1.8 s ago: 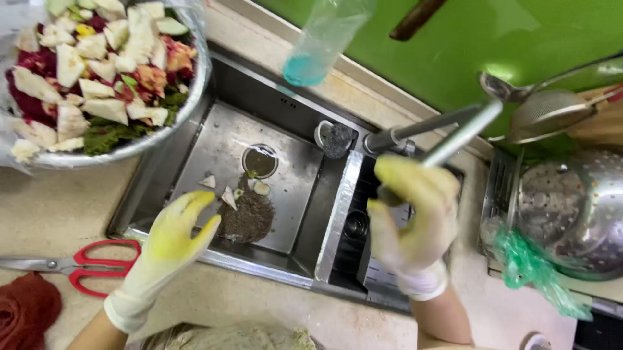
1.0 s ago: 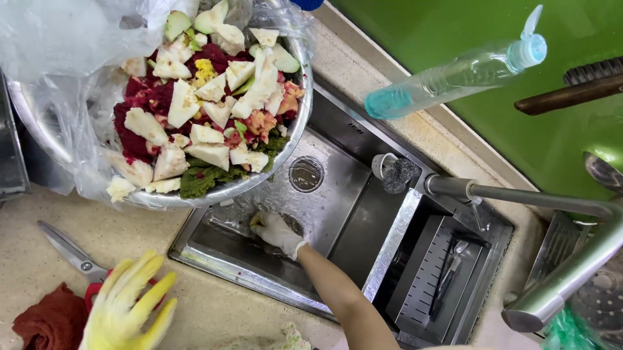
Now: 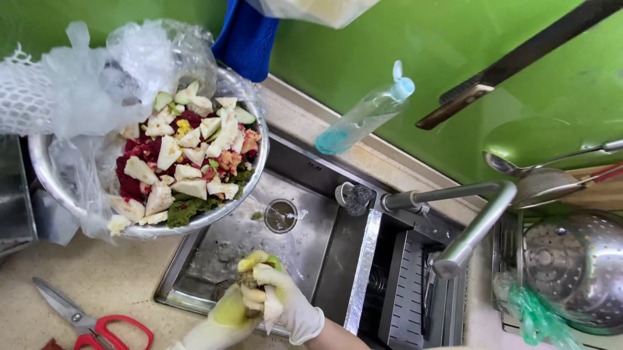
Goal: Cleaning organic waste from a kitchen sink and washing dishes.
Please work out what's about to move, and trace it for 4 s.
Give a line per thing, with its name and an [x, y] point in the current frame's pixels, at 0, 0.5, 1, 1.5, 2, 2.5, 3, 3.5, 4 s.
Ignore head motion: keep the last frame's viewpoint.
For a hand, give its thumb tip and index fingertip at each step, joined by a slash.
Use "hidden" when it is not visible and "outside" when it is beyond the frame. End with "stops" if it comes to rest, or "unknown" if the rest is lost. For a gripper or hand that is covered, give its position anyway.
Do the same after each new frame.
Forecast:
brown mesh scrubbing cloth: [250, 290] [241, 247] [254, 252] [305, 276] [327, 265] [316, 261] [309, 266] [323, 270] [319, 288]
clear dish soap bottle: [363, 119] [363, 119] [363, 119] [363, 119] [344, 177] [332, 181] [345, 185] [335, 188] [362, 145]
handful of pale vegetable scraps: [266, 292] [235, 166] hidden hidden hidden hidden hidden hidden hidden
left hand: [264, 313]/[269, 288] [255, 240]/[255, 243] [260, 237]/[271, 235] [351, 167]/[331, 118] [350, 184]/[374, 169] [341, 232]/[366, 223] [344, 243]/[368, 234] [340, 221]/[361, 215] [361, 168]/[371, 140]
right hand: [258, 271]/[256, 260] [236, 114]/[231, 116] [287, 306]/[273, 202] [316, 268]/[308, 261] [339, 285]/[340, 251] [336, 273]/[333, 244] [330, 285]/[326, 248] [346, 289]/[341, 252] [345, 298]/[330, 269]

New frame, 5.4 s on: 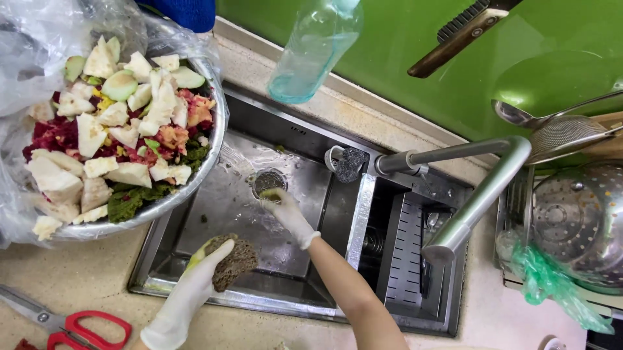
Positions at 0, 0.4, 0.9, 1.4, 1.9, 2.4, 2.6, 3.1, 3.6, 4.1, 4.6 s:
brown mesh scrubbing cloth: [232, 261] [222, 262] [222, 267] [217, 259] [218, 251] [213, 251] [216, 252] stops
metal drain strainer basket: [270, 184] [270, 184] [270, 184] [270, 184] [270, 184] [270, 184] [270, 184] [270, 184] [279, 180] [203, 114] [124, 84]
left hand: [229, 243]/[234, 238] [217, 249]/[217, 243] [217, 253]/[217, 249] [210, 246]/[212, 239] [212, 235]/[224, 232] [205, 240]/[212, 234] [208, 240]/[212, 236] [208, 242]/[212, 237] [209, 237]/[215, 232] [214, 235]/[227, 231] [215, 237]/[225, 232]
right hand: [261, 204]/[264, 195] [266, 161]/[267, 155] [224, 159]/[225, 154] [227, 244]/[224, 247] [145, 177]/[114, 112] [263, 204]/[260, 194] [260, 199]/[267, 200] [265, 194]/[267, 192] [279, 203]/[276, 197] [232, 150]/[217, 138] [164, 73]/[146, 71]

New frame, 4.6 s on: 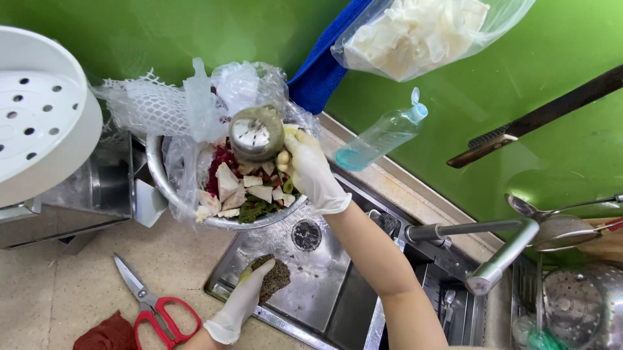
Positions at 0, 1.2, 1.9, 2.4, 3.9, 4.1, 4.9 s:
brown mesh scrubbing cloth: [270, 275] [263, 282] [271, 259] [292, 258] hidden [323, 260] [338, 265]
red-handled scissors: [149, 303] [149, 303] [149, 303] [171, 266] hidden hidden [314, 304]
metal drain strainer basket: [256, 134] [306, 233] [301, 237] stops
left hand: [271, 262]/[277, 260] [261, 267]/[264, 265] [248, 277]/[229, 260] [183, 281]/[160, 267] unknown
right hand: [288, 133]/[276, 129] [305, 244]/[307, 243] [279, 254]/[273, 244] [313, 245]/[294, 243] [320, 260]/[321, 240] [313, 263]/[311, 259] [331, 260]/[331, 258]

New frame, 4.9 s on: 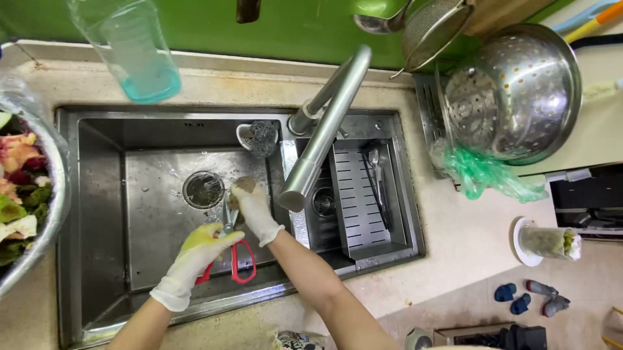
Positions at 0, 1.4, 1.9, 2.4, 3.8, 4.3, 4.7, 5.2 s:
brown mesh scrubbing cloth: [243, 189] hidden hidden [226, 192] hidden hidden hidden [250, 218]
red-handled scissors: [229, 243] hidden hidden hidden [239, 221] [239, 218] [245, 189] [243, 185]

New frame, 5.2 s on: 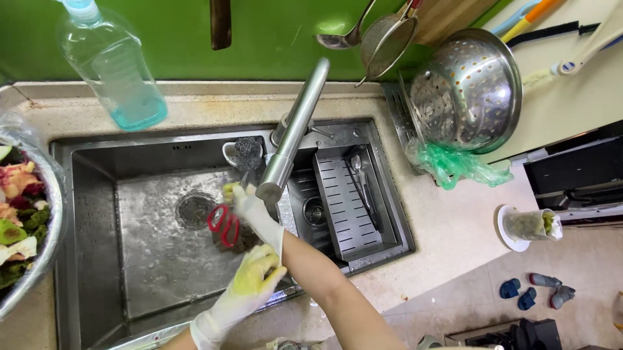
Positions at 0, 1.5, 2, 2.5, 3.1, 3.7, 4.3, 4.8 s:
red-handled scissors: [232, 209] [228, 175] [242, 189] [236, 205] [239, 196] [222, 202] [219, 191] [167, 133]
left hand: [280, 266]/[273, 263] [234, 182]/[240, 180] [256, 193]/[259, 191] [246, 225]/[246, 220] [241, 224]/[245, 231] [233, 204]/[241, 201] [231, 203]/[240, 197] [182, 146]/[194, 155]
right hand: [233, 184]/[229, 185] [228, 251]/[230, 240] [214, 315]/[223, 309] [236, 201]/[236, 198] [236, 193]/[230, 193] [234, 211]/[233, 192] [232, 205]/[222, 203] [254, 186]/[254, 177]

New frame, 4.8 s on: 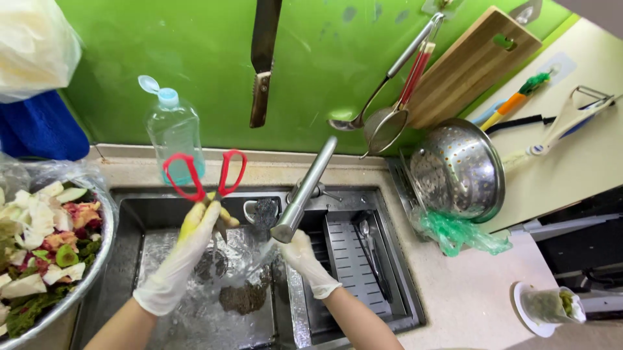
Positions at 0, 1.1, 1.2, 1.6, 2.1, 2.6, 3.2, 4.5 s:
red-handled scissors: [207, 192] hidden hidden hidden hidden hidden [264, 3] [264, 3]
clear plastic cup with green scraps: [553, 305] [553, 305] [553, 305] [553, 305] [534, 248] [472, 210] [59, 293] outside
white round plastic lid: [531, 309] [531, 309] [531, 309] [531, 309] [499, 259] [401, 245] [246, 290] [96, 344]
left hand: [218, 203]/[226, 211] [218, 235]/[216, 231] [224, 261]/[224, 255] [316, 248]/[315, 243] [358, 260]/[353, 256] [385, 302]/[362, 242] [229, 301]/[173, 271] outside
right hand: [274, 240]/[274, 232] [312, 267]/[316, 249] [342, 261]/[345, 250] [441, 273]/[445, 277] [452, 285]/[454, 284] [395, 279]/[393, 263] [244, 283]/[238, 270] [33, 135]/[49, 91]

